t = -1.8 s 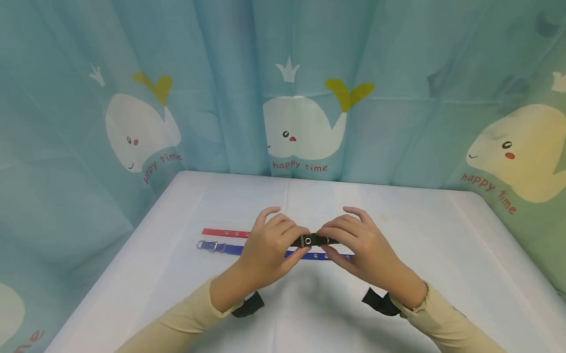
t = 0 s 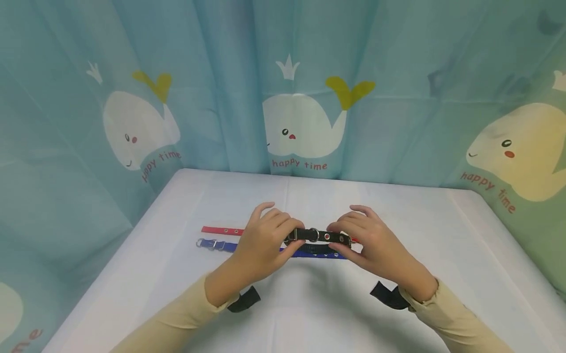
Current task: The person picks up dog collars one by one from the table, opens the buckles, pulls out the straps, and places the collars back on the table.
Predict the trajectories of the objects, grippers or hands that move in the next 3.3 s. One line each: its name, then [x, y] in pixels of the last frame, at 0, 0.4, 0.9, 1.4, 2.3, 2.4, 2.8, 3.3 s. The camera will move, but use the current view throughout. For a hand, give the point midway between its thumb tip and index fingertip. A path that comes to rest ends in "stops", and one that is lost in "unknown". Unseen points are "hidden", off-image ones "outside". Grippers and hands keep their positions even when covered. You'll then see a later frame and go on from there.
black dog collar: [318, 248] [313, 251] [303, 268] [302, 269] [303, 238] [302, 234] [297, 220] [290, 212]
left hand: [303, 237] [301, 235] [308, 241] [311, 247] [260, 241] [247, 237] [224, 217] [231, 211]
right hand: [329, 239] [336, 236] [336, 242] [327, 245] [381, 238] [385, 236] [368, 226] [347, 216]

